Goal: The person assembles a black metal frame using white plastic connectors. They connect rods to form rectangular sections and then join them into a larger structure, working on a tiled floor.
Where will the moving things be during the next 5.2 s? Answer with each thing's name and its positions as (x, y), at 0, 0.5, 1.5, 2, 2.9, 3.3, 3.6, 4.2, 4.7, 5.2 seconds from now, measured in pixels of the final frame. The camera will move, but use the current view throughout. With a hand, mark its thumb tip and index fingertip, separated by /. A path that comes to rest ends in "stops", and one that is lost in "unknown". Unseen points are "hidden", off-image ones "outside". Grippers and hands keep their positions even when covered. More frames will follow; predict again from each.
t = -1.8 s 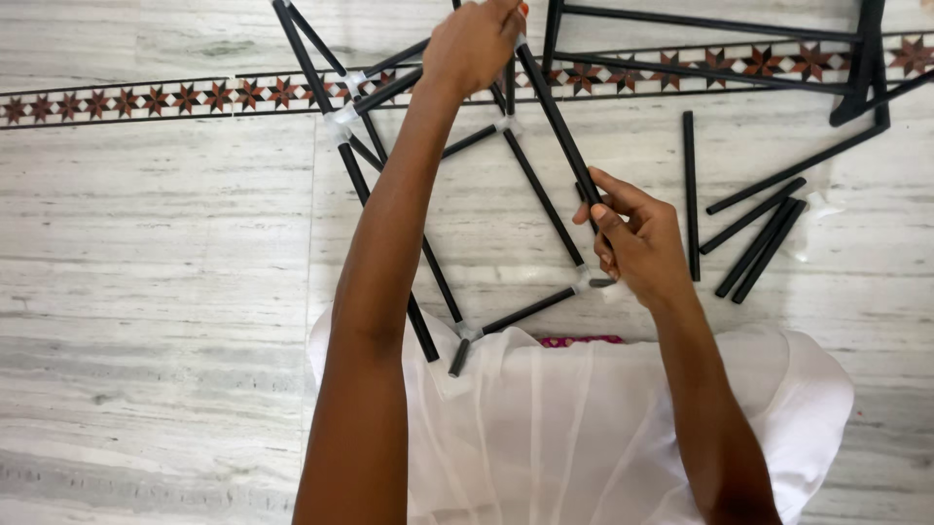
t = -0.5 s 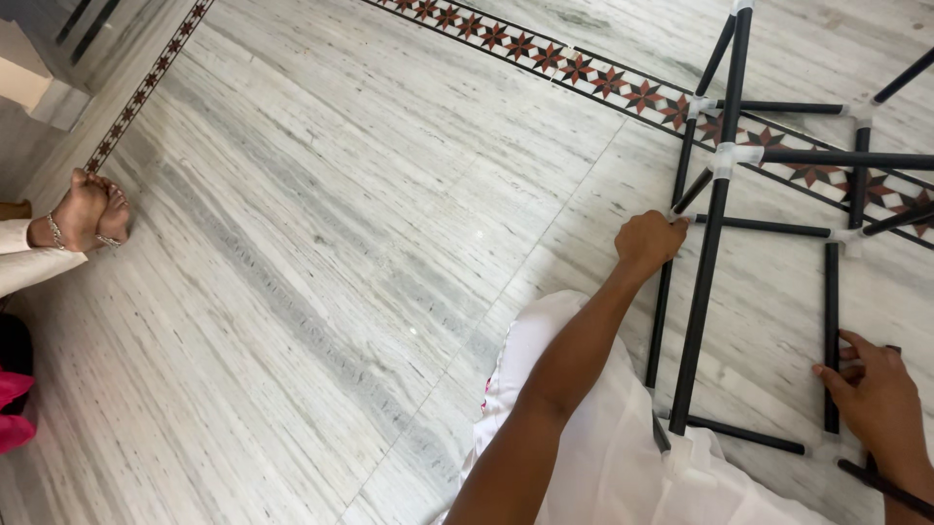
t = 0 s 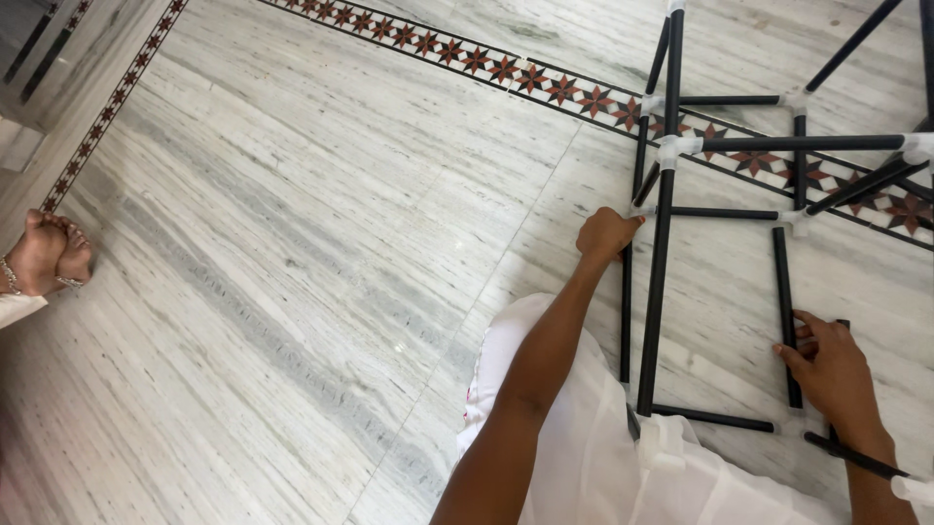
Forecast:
black rod frame with white connectors: (756, 182) (762, 181) (751, 172) (759, 165) (764, 168) (774, 168) (769, 172) (757, 171) (733, 169) (733, 175)
left hand: (645, 219)/(624, 241) (640, 232)/(640, 241) (642, 210)/(632, 227) (640, 205)/(629, 220) (644, 208)/(630, 231) (626, 182)/(629, 187) (631, 175)/(644, 178) (631, 181)/(644, 191) (608, 177)/(599, 179) (722, 213)/(726, 186)
right hand: (775, 348)/(796, 313) (779, 347)/(798, 313) (779, 339)/(796, 308) (854, 358)/(863, 336) (638, 305)/(652, 278) (647, 300)/(657, 271) (646, 299)/(658, 266) (644, 287)/(650, 263) (768, 271)/(790, 250) (799, 302)/(807, 262)

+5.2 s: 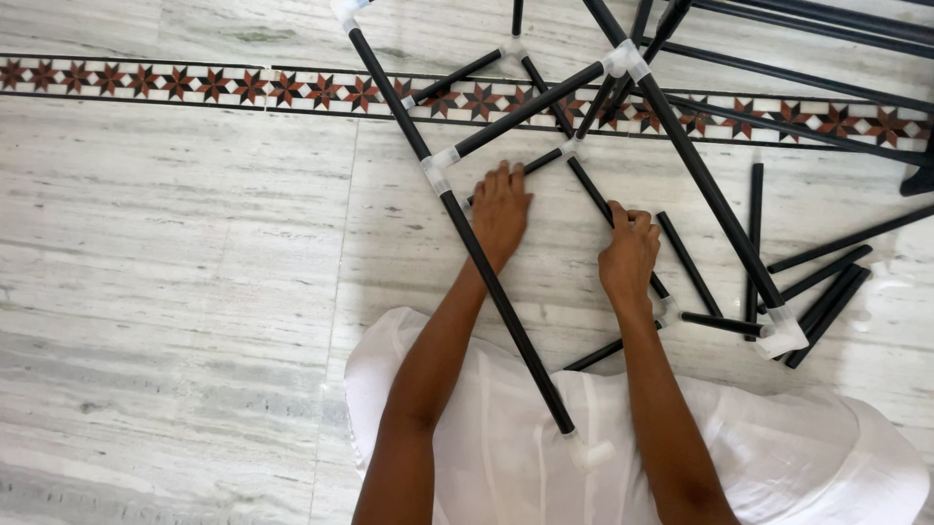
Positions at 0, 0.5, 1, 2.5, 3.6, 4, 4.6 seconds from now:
black rod frame with white connectors: (525, 146) (521, 149) (515, 151) (502, 177) (501, 156) (507, 151) (512, 151)
left hand: (528, 189)/(521, 163) (493, 187)/(509, 163) (484, 189)/(501, 163) (527, 183)/(528, 166) (439, 227)/(433, 219) (438, 218)/(432, 211) (442, 216)/(437, 216)
right hand: (620, 242)/(613, 205) (622, 254)/(612, 202) (634, 255)/(627, 204) (614, 234)/(605, 205) (484, 300)/(481, 268) (483, 299)/(471, 261) (483, 299)/(471, 263)

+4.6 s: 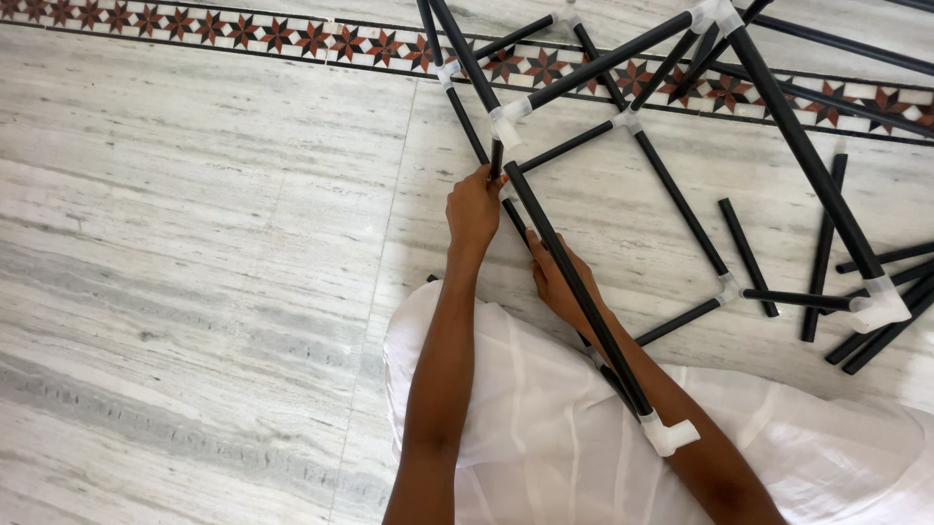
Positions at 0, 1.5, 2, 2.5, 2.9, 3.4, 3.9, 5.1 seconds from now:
left hand: (504, 175)/(497, 175) (513, 171)/(501, 175) (471, 134)/(503, 119) (492, 116)/(502, 124) (490, 116)/(501, 124) (496, 119)/(506, 126) (497, 123)/(502, 135) (502, 85)/(511, 119)
right hand: (536, 264)/(530, 226) (570, 224)/(571, 206) (601, 335)/(617, 252) (596, 349)/(586, 277) (603, 340)/(599, 275) (605, 342)/(598, 277) (591, 330)/(585, 262) (656, 406)/(666, 369)

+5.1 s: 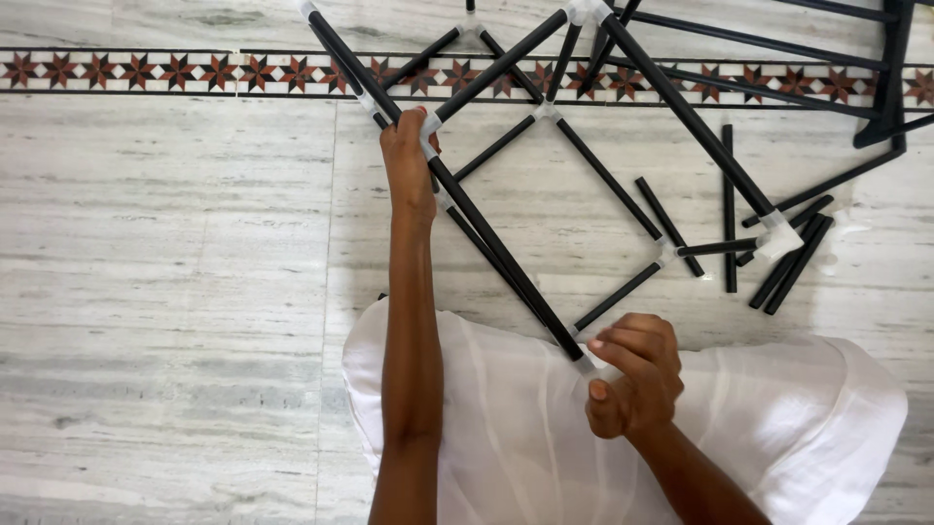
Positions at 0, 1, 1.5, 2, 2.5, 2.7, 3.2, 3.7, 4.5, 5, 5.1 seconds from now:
black rod frame with white connectors: (501, 114) (512, 113) (490, 97) (506, 87) (496, 90) (495, 87) (506, 91) (503, 92) (514, 96) (506, 110) (508, 106)
left hand: (412, 105)/(425, 137) (454, 122)/(364, 68) (394, 122)/(363, 108) (436, 139)/(401, 97) (434, 142)/(420, 123) (425, 125)/(418, 106) (403, 127)/(428, 120) (395, 127)/(422, 128) (410, 149)/(430, 132) (443, 144)/(427, 138) (445, 149)/(426, 139)
right hand: (594, 378)/(598, 343) (787, 201)/(774, 152) (711, 203)/(707, 156) (699, 252)/(650, 207) (577, 232)/(589, 205) (584, 150)/(602, 116) (590, 89)/(601, 48) (604, 99)/(594, 95) (565, 117)/(570, 107) (527, 146)/(571, 105) (526, 149)/(568, 108)

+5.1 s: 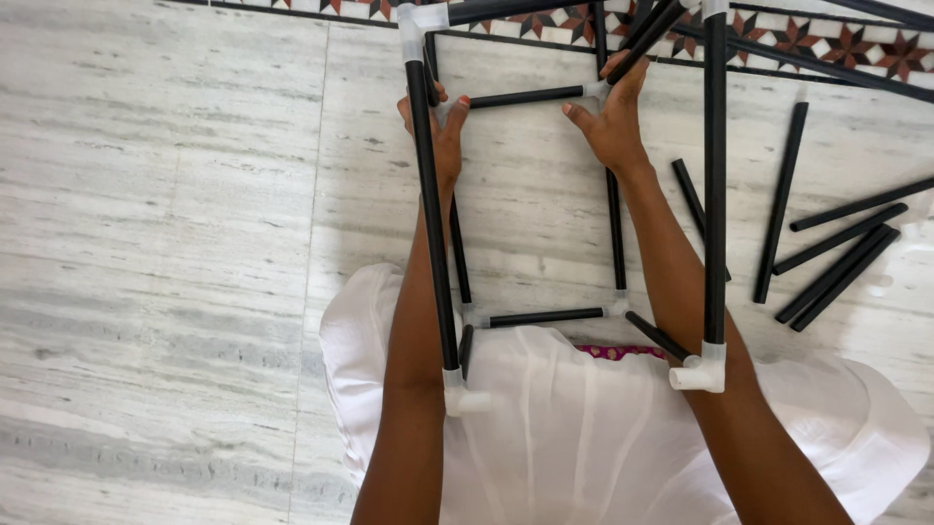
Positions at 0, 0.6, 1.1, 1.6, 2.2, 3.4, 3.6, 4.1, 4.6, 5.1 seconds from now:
black rod frame with white connectors: (543, 51) (566, 40) (561, 5) outside outside (537, 25) (536, 29) (583, 64) (614, 87) (603, 80)
short black rod: (702, 220) (702, 220) (702, 220) (715, 214) (681, 226) (771, 320) (740, 332) (748, 337) (760, 320) (763, 316)
left hand: (464, 101)/(443, 88) (467, 309)/(488, 253) (518, 291)/(506, 284) (537, 252)/(539, 241) (550, 238)/(542, 228) (542, 270)/(548, 254) (537, 245)/(535, 238) (550, 236)/(564, 223) (628, 369)/(663, 316) (620, 349)/(627, 330)
right hand: (559, 106)/(616, 58) (664, 313)/(657, 269) (682, 246)/(684, 238) (703, 247)/(707, 217) (683, 251)/(696, 217) (689, 352)/(690, 315) (673, 402)/(678, 353) (699, 374)/(698, 366) (702, 352)/(706, 346) (710, 344)/(711, 338)

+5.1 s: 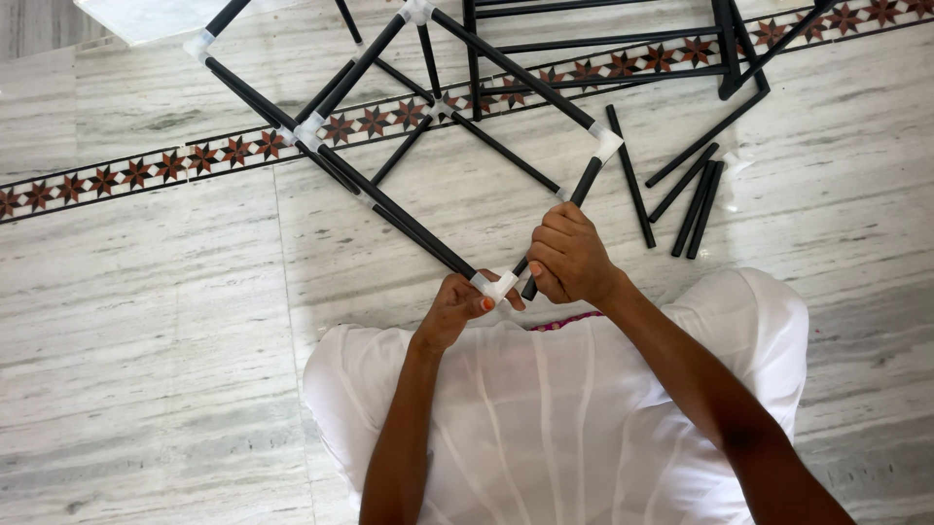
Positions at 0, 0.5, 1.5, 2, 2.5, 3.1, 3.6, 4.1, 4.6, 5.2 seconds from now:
black rod frame with white connectors: (382, 114) (384, 114) (381, 118) (380, 119) (378, 122) (385, 104) (353, 119) (351, 114) (347, 117) (365, 112)
short black rod: (562, 229) (564, 220) (560, 220) (556, 222) (555, 227) (519, 236) (444, 286) (457, 287) (447, 264) (450, 234)
left hand: (492, 299)/(503, 289) (499, 312)/(513, 304) (497, 319)/(506, 310) (496, 323)/(502, 313) (495, 322)/(501, 313) (432, 262)/(457, 284) (281, 284)/(287, 238) (310, 262)/(339, 232) (313, 240)/(332, 223) (352, 299)/(354, 277)
right hand: (528, 258)/(540, 260) (527, 245)/(539, 252) (522, 247)/(533, 254) (517, 249)/(529, 255) (517, 250)/(529, 259) (657, 140)/(629, 128) (517, 199)/(501, 160) (516, 171)/(493, 204) (504, 152)/(484, 170) (545, 208)/(542, 203)

